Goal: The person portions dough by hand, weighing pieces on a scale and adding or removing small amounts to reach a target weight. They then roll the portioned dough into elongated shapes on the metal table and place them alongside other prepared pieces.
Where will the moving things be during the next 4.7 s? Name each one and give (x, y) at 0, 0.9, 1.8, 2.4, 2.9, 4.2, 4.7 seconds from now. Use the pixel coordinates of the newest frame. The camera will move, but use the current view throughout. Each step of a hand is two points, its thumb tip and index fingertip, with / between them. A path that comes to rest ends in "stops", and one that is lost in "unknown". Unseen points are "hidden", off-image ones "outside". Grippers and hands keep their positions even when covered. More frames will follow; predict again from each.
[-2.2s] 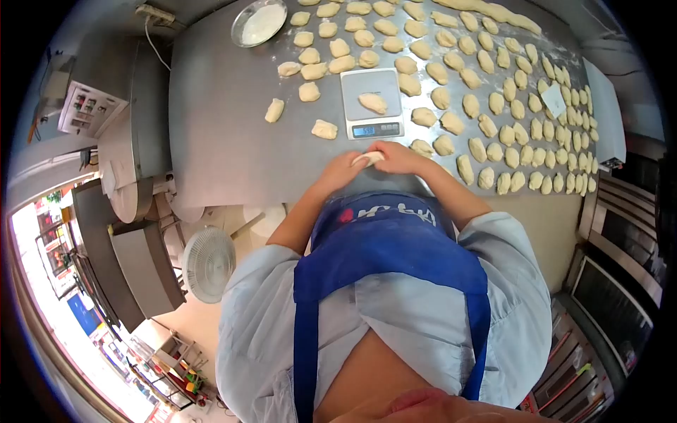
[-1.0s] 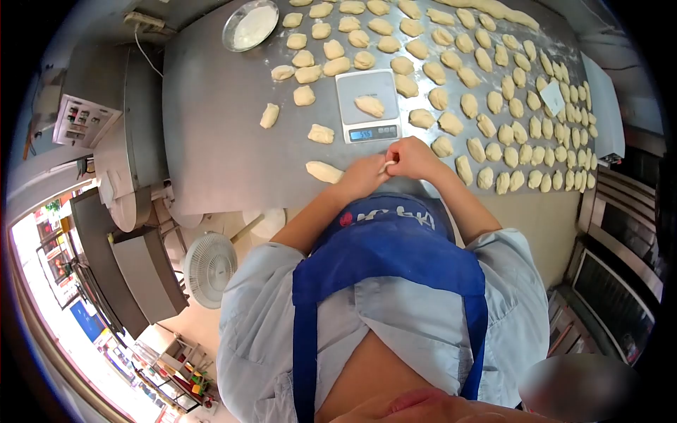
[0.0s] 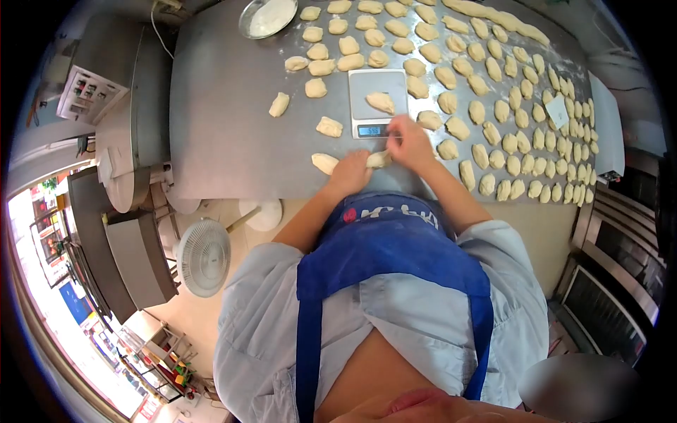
short dough strip: (347, 165) (347, 166) (353, 166) (362, 160) (348, 178) (327, 148) (360, 168)
tapered dough piece: (380, 103) (380, 103) (392, 81) (391, 83) (391, 83) (358, 144) (367, 149)
left hand: (371, 170)/(368, 156) (384, 177)/(376, 179) (346, 175)/(343, 161) (366, 168)/(364, 162) (364, 185)/(362, 181) (327, 156)/(325, 152) (366, 177)/(364, 168)
right hand: (390, 141)/(390, 127) (381, 164)/(383, 163) (378, 109)/(379, 99) (370, 166)/(366, 149) (369, 171)/(367, 168) (364, 146)/(359, 138) (369, 175)/(358, 157)

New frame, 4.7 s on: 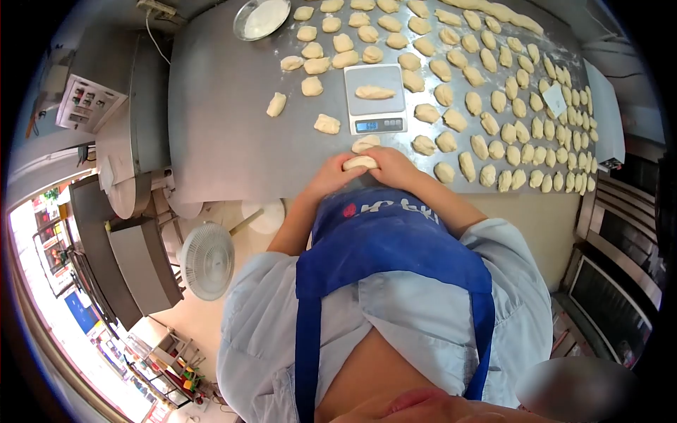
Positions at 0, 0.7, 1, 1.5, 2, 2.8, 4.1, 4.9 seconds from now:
short dough strip: (359, 163) (356, 169) (350, 165) (341, 160) (340, 160) (337, 160) (365, 97) (365, 97)
tapered dough piece: (366, 144) (366, 144) (366, 144) (366, 144) (366, 144) (366, 144) (367, 145) (324, 155)
oval dough piece: hidden hidden hidden (403, 164) hidden hidden (394, 168) (414, 155)
elongated dough piece: (374, 93) (374, 93) (374, 93) (379, 78) (384, 81) (384, 81) hidden (427, 147)
slim dough piece: hidden hidden (345, 137) (370, 92) (351, 113) (321, 148) (314, 148) (315, 146)
left hand: (366, 171)/(363, 163) (362, 177)/(355, 172) (356, 170)/(353, 160) (343, 164)/(336, 146) (367, 142)/(362, 122) (339, 162)/(323, 140) (365, 163)/(360, 141) (328, 158)/(317, 152)
right hand: (368, 170)/(357, 153) (366, 169)/(364, 164) (348, 155)/(341, 133) (391, 99)/(384, 91) (363, 142)/(362, 136) (360, 166)/(366, 155) (401, 174)/(403, 161) (427, 165)/(428, 158)

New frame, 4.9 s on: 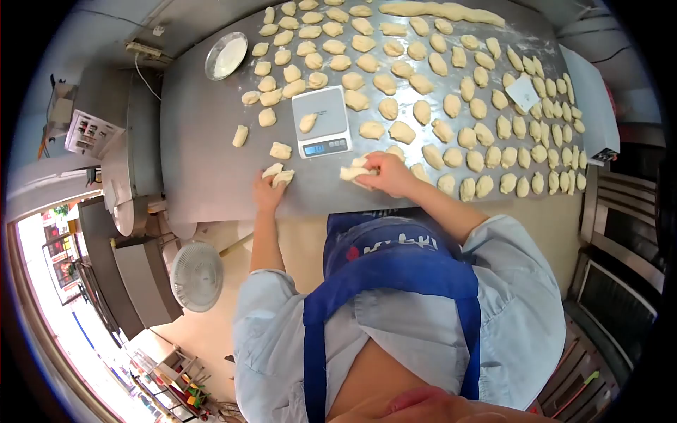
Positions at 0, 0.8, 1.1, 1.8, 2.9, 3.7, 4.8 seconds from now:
long dough rope: (444, 11) (444, 11) (444, 11) (444, 11) (444, 11) (440, 12) (432, 20)
tapered dough piece: (282, 179) (446, 172) (510, 158) (545, 99) (566, 51) (550, 39) (550, 39)
oval dough piece: (355, 172) (509, 155) (557, 102) (550, 63) (548, 66) hidden hidden
elongated dough piece: (362, 163) (527, 152) (572, 97) (568, 57) (553, 61) (553, 61) hidden
slim dough piece: (272, 171) (436, 167) (501, 155) (539, 97) (559, 53) stops
left hand: (284, 182)/(277, 176) (428, 167)/(443, 164) (500, 156)/(509, 153) (550, 101)/(543, 101) (566, 135)/(562, 126) (548, 138)/(541, 129) (425, 24)/(437, 22)
right hand: (359, 180)/(364, 174) (520, 166)/(522, 160) (569, 108)/(569, 102) (563, 63)/(560, 60) (566, 50)/(567, 45) (484, 24)/(481, 7) (424, 8)/(426, 5)

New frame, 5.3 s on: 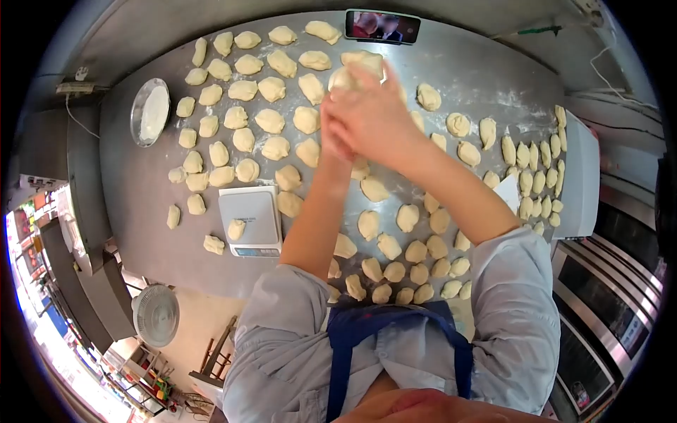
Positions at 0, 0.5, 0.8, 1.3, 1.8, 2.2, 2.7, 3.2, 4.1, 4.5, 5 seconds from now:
long dough rope: (347, 78) (352, 89) (354, 136) (399, 357) (259, 375) (191, 303) (177, 291) (180, 285) (182, 299) (185, 307) (197, 307)
left hand: (318, 97)/(343, 81) (341, 93)/(357, 86) (345, 123)/(371, 108) (373, 324)/(385, 302) (218, 368)/(227, 354) (171, 285)/(175, 273) (214, 283)/(209, 269) (209, 291)/(193, 274) (222, 306)/(220, 302) (226, 305)/(223, 296) (238, 294)/(229, 277)
right hand: (345, 111)/(338, 99) (349, 68)/(358, 57) (367, 69)/(374, 48) (451, 247)/(436, 227) (323, 323)/(317, 303) (271, 281)/(279, 271) (255, 286)/(243, 271) (148, 136)/(156, 128) (210, 287)/(204, 283) (286, 306)/(268, 300) (267, 299)/(263, 284)

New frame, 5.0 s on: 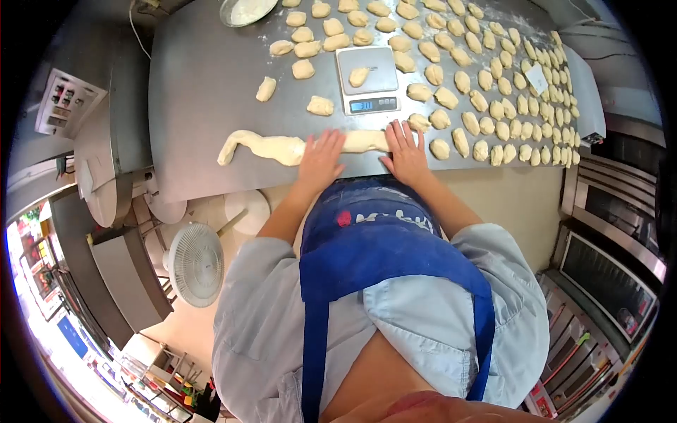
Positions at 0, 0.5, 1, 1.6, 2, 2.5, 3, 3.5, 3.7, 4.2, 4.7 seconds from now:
long dough rope: (315, 149) (303, 151) (310, 150) (304, 151) (294, 151) (310, 149) (330, 144) (316, 145) stops
left hand: (343, 166)/(341, 134) (285, 148)/(255, 148) (353, 151)/(355, 131) (343, 160)/(341, 132) (263, 150)/(268, 147) (269, 128)/(278, 128) (336, 157)/(331, 138) (315, 138)/(310, 146) (313, 148)/(290, 147) (324, 158)/(294, 145) (326, 156)/(295, 146)
right hand: (383, 159)/(388, 128) (367, 157)/(368, 127) (396, 142)/(398, 128) (374, 154)/(370, 126) (289, 166)/(279, 141) (315, 151)/(303, 125) (370, 145)/(370, 133) (366, 142)/(370, 134) (385, 101)/(387, 95) outside outside

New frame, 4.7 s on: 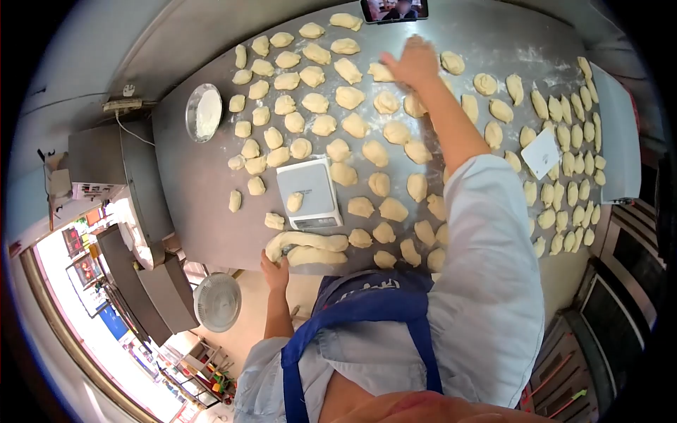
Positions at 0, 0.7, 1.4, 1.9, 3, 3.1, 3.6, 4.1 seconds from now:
long dough rope: (275, 246) (276, 249) (280, 242) (255, 267) (251, 270) (252, 268) (252, 267) (257, 264)
left hand: (285, 258)/(262, 249) (285, 259)/(264, 250) (286, 255)/(275, 247) (252, 250)/(268, 246) (308, 259)/(312, 256) (308, 262)/(309, 258) (306, 256)/(305, 249) (308, 253)/(304, 240)
right hand: (383, 56)/(412, 40) (531, 62)/(554, 75) (432, 133)/(438, 118) (320, 274)/(312, 266) (306, 256)/(301, 246) (312, 253)/(312, 246) (303, 271)/(305, 264) (296, 241)/(293, 228)

